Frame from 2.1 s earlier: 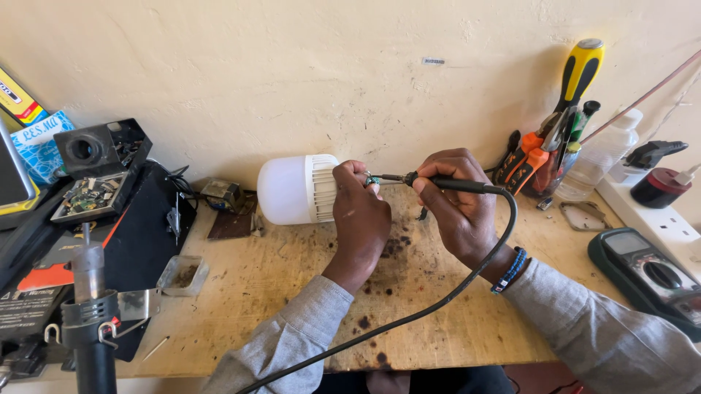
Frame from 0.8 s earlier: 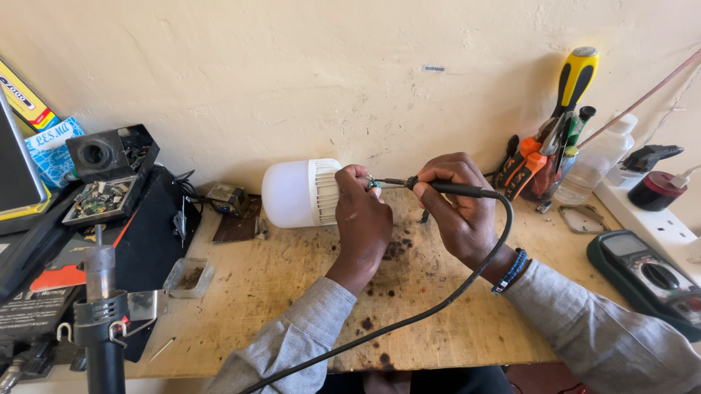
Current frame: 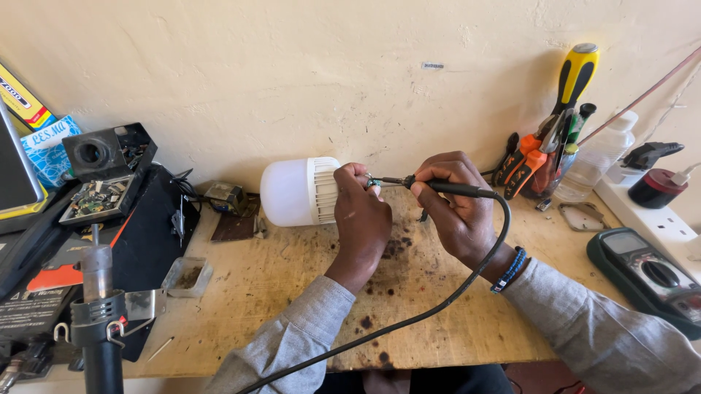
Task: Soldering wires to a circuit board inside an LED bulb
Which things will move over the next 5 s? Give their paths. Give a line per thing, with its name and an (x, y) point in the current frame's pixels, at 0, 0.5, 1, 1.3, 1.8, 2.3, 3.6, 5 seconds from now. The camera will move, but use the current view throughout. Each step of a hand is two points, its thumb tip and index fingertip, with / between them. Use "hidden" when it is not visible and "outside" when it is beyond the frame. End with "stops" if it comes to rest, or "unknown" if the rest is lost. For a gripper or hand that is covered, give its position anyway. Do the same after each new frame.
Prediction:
black soldering iron: (439, 186) (436, 188) (435, 189) (436, 188) (436, 188) (437, 188) (430, 187) (418, 207)
left hand: (372, 193)/(363, 172) (371, 192)/(361, 174) (371, 192)/(360, 173) (370, 192)/(361, 174) (369, 191)/(361, 175) (369, 192)/(362, 175) (385, 193)/(376, 183) (379, 199)/(376, 190)
right hand: (415, 179)/(420, 176) (411, 182)/(416, 180) (411, 181)/(416, 180) (413, 177)/(417, 177) (411, 181)/(417, 180) (412, 181)/(417, 181) (412, 174)/(419, 169) (393, 195)/(387, 194)

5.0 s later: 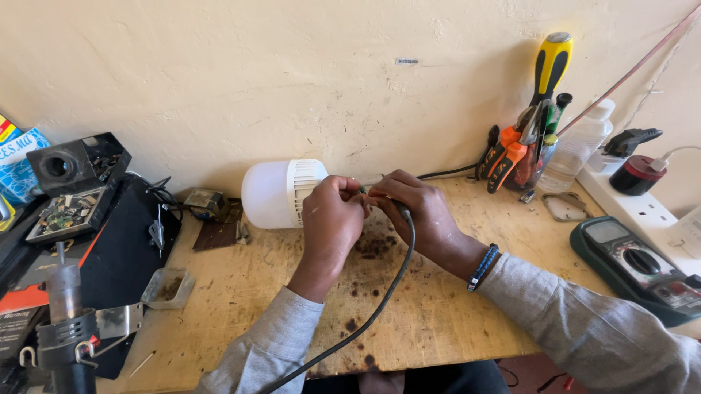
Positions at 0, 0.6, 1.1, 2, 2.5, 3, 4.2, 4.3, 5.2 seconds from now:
black soldering iron: (399, 206) (392, 175) (389, 176) (393, 172) (424, 174) (413, 167) (403, 186) (404, 183) (410, 180)
small green circuit board: (363, 192) (359, 192) (360, 195) (362, 196) (345, 191) (330, 186) (333, 189) (334, 189) (339, 190)
white LED bulb: (286, 195) (285, 194) (286, 196) (277, 195) (264, 195) (254, 195) stops
left hand: (361, 199)/(358, 190) (346, 203)/(344, 181) (345, 205)/(348, 188) (362, 193)/(356, 189) (336, 189)/(337, 185) (322, 186)/(324, 180) (326, 188)/(325, 186) stops
right hand: (373, 195)/(367, 194) (362, 207)/(371, 189) (358, 203)/(364, 189) (359, 202)/(367, 191) (421, 156)/(407, 165) (385, 167)/(405, 162) (380, 187)/(392, 181) (379, 183)/(390, 178) (379, 177)/(391, 176)

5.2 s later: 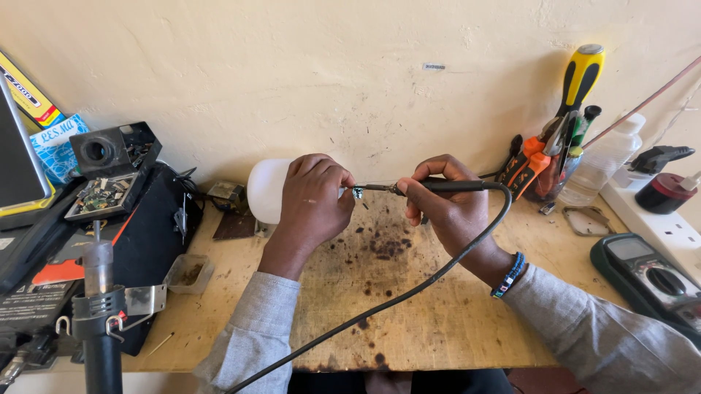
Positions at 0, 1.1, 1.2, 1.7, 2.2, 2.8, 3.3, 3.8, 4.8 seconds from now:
black soldering iron: (429, 187) (438, 187) (435, 189) (435, 191) (437, 193) (435, 194) (433, 194) (430, 199) (427, 203)
left hand: (347, 192)/(348, 187) (347, 188)/(345, 185) (347, 189)/(346, 186) (358, 213)/(355, 191) (359, 206)/(354, 191) (360, 202)/(352, 191) (356, 198)/(349, 197) (350, 196)/(348, 203) (350, 199)/(350, 201)
right hand: (399, 182)/(411, 182) (414, 177)/(425, 181) (412, 181)/(424, 185) (413, 182)/(423, 186) (415, 182)/(427, 187) (416, 185)/(426, 191) (414, 186)/(426, 193) (408, 190)/(420, 195) (402, 194)/(414, 197)

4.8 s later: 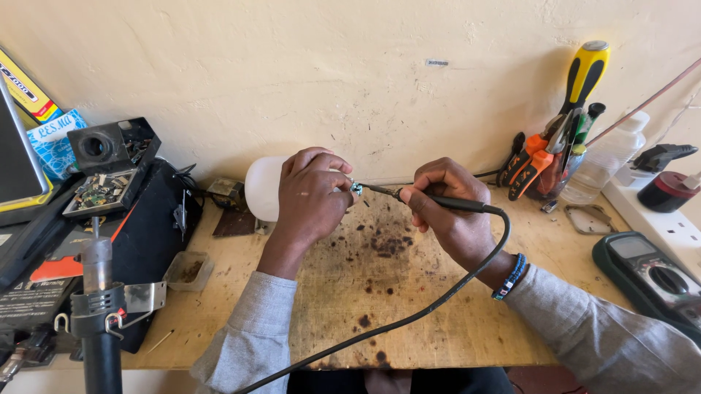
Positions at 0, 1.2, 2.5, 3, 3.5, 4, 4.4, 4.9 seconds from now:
black soldering iron: (429, 199) (432, 192) (432, 182) (429, 191) stops
right hand: (405, 191)/(416, 193) (409, 183)/(418, 187) (407, 185)/(416, 178) (404, 190)/(412, 186) (405, 189)/(410, 186) stops

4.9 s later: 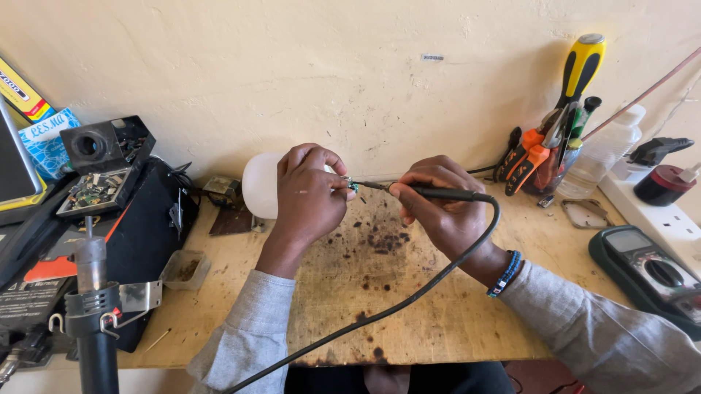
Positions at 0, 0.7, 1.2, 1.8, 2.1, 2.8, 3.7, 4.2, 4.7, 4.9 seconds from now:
right hand: (394, 185)/(402, 183) (395, 188)/(403, 189) (397, 186)/(405, 189) (388, 196)/(394, 195) (390, 192)/(399, 191) (393, 194)/(399, 195) (397, 187)/(407, 191) stops

